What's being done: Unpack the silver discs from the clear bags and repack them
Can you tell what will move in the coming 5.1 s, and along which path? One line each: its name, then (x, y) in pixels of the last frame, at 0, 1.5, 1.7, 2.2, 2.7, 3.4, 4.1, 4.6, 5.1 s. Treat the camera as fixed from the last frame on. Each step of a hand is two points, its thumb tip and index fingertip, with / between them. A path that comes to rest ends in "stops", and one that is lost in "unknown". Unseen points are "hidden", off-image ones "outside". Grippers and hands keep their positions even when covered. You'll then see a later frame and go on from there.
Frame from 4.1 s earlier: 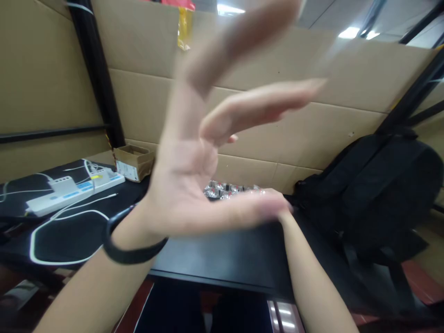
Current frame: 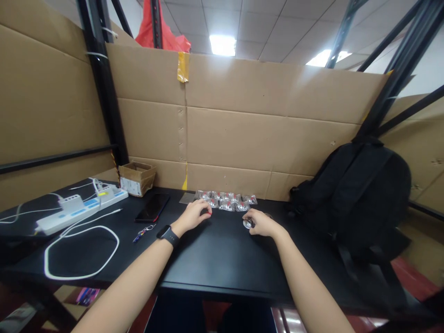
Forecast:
silver disc: (248, 224) (233, 205) (231, 204) (230, 206) (230, 205) (226, 211) (229, 217) (201, 216) (209, 209)
small red clip: (209, 216) (226, 203) (225, 204) (225, 205) (226, 206) (223, 208) (210, 210) (201, 211) (201, 209)
small red clip: (187, 227) (187, 227) (187, 227) (187, 227) (187, 227) (187, 227) (187, 227) (187, 227) (196, 229)
left hand: (210, 214)/(210, 214) (228, 206)/(229, 204) (228, 206)/(229, 206) (225, 206)/(226, 205) (226, 206)/(223, 197) (220, 203)/(225, 207) (226, 214)/(225, 216) (199, 211)/(199, 211) (195, 231)/(197, 228)
right hand: (252, 231)/(243, 220) (232, 212)/(233, 198) (231, 213)/(233, 198) (228, 212)/(231, 204) (229, 208)/(227, 206) (230, 211)/(228, 212) (236, 210)/(235, 211) (265, 219)/(263, 212) unknown

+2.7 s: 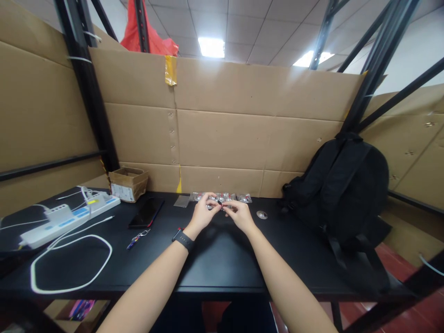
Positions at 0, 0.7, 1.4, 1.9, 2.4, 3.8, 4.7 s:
silver disc: (221, 204) (217, 210) (221, 215) (192, 217) (198, 209) stops
silver disc: (262, 215) (262, 215) (262, 215) (260, 213) hidden (227, 206) (221, 207)
small red clip: (220, 205) (217, 208) (204, 210) (196, 212) (196, 210) hidden hidden
small red clip: (182, 229) (182, 229) (182, 229) (182, 229) (191, 230) (219, 207) (216, 207)
left hand: (220, 206)/(217, 197) (214, 203)/(219, 207) (220, 214)/(220, 216) (194, 213)/(194, 213) (190, 232)/(192, 229) (220, 210)/(220, 209) (217, 206)/(218, 205)
right hand: (223, 207)/(221, 205) (224, 210)/(223, 211) (231, 209)/(229, 210) (259, 216)/(258, 209) unknown

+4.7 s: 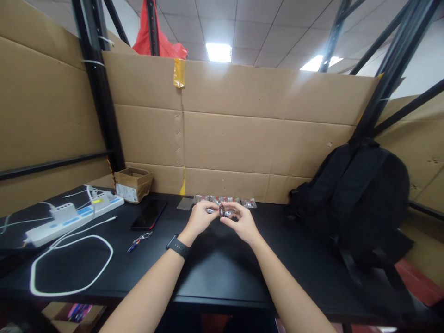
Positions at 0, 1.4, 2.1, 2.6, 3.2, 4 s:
silver disc: (210, 211) (210, 211) (210, 211) (210, 211) (205, 216) (200, 220)
silver disc: (225, 213) (226, 213) (225, 212) (225, 212) (224, 216) (233, 226)
small red clip: (220, 212) (220, 214) (221, 212) (222, 211) (224, 213) (234, 223)
left hand: (221, 211)/(221, 210) (225, 214)/(221, 216) (224, 213)/(219, 210) (223, 213)/(222, 207) (226, 216)/(228, 208) (203, 212)/(205, 206)
right hand: (222, 219)/(222, 204) (223, 220)/(224, 205) (223, 222)/(225, 207) (223, 218)/(224, 210) (227, 213)/(226, 214) (235, 217)/(235, 220)

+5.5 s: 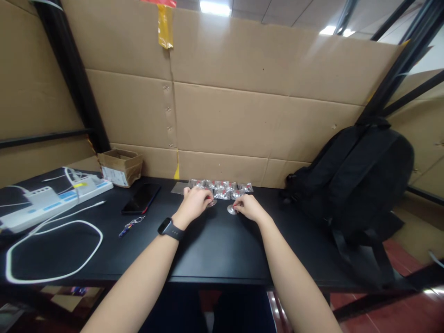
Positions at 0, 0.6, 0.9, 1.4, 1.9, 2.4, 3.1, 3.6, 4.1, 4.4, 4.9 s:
silver disc: (211, 203) (216, 202) (215, 196) (217, 193) (217, 194) (219, 200) (235, 193) (244, 189) (246, 196) (245, 198) (235, 205)
silver disc: (232, 209) (225, 202) (230, 204) (224, 193) (220, 195) (224, 201) (239, 193) (248, 190) (249, 195) (248, 198) (238, 205)
clear plastic bag: (178, 188) (178, 188) (178, 188) (178, 188) (178, 188) (178, 188) (186, 184) (180, 179) (231, 212) (230, 208) (225, 208)
left hand: (210, 199)/(212, 201) (215, 198)/(218, 199) (213, 194)/(215, 196) (217, 193)/(216, 191) (218, 195)/(217, 194) (215, 197)/(216, 195) (188, 187)/(185, 182) (179, 182)/(178, 183) (219, 222)/(227, 217) (224, 229)/(230, 217) (229, 223)/(231, 215)
right hand: (235, 208)/(234, 210) (230, 198)/(229, 201) (234, 201)/(233, 203) (230, 192)/(228, 193) (224, 196)/(219, 190) (218, 210)/(218, 192) (227, 202)/(230, 187) (239, 193)/(243, 182) (241, 204)/(244, 192) (241, 210)/(242, 198) (232, 214)/(234, 206)

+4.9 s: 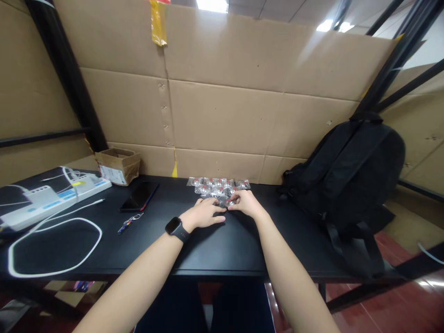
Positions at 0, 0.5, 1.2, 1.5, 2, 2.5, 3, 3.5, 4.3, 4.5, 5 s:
silver disc: (232, 201) (228, 200) (223, 202) (222, 202) (220, 200) (217, 201) (218, 198) (217, 196) (217, 200) stops
silver disc: (234, 201) (230, 200) (225, 202) (225, 202) (222, 200) (219, 201) (220, 198) (219, 196) (219, 200) stops
left hand: (226, 218)/(228, 211) (223, 222)/(228, 212) (222, 224)/(227, 213) (220, 225)/(227, 214) (215, 227)/(225, 216) (209, 223)/(219, 216) (208, 226)/(219, 219) (206, 216)/(215, 201) (209, 202)/(210, 203) (211, 200)/(210, 204) (209, 200)/(213, 195)
right hand: (229, 210)/(231, 202) (225, 208)/(226, 202) (227, 208)/(223, 204) (223, 206)/(224, 202) (221, 206)/(223, 201) (222, 203)/(221, 197) (220, 203)/(217, 196) (227, 197)/(224, 194) (223, 203)/(224, 205) (226, 201)/(226, 206) (226, 205)/(218, 200)

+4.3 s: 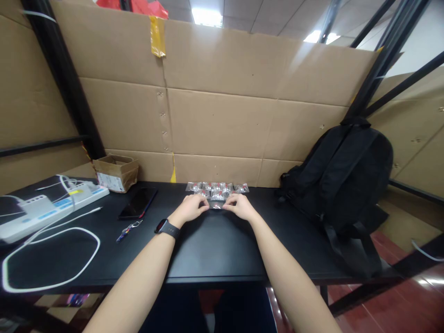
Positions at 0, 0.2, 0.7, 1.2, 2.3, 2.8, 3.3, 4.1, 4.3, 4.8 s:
silver disc: (216, 204) (217, 205) (216, 205) (217, 204) (187, 195) stops
silver disc: (218, 204) (218, 205) (217, 205) (218, 204) (188, 195) stops
clear plastic bag: (216, 204) (217, 205) (216, 206) (217, 204) (185, 194) stops
clear bag with silver discs: (241, 187) (241, 187) (241, 187) (241, 187) (241, 187) (241, 187) (241, 187) (248, 209) (233, 216) (226, 219)
left hand: (209, 207)/(209, 208) (210, 205)/(209, 209) (208, 205)/(212, 200) (214, 205)/(213, 202) (182, 192)/(173, 189) (193, 209)/(180, 196) (193, 210)/(181, 198) (206, 202)/(207, 190) (227, 216)/(228, 204) (226, 223)/(225, 209)
right hand: (223, 207)/(223, 209) (225, 206)/(225, 210) (226, 210)/(217, 205) (220, 202)/(220, 204) (234, 202)/(234, 196) (240, 213)/(248, 198) (243, 210)/(246, 193) (248, 195)/(248, 198) (239, 209)/(239, 204) (231, 215)/(225, 206)

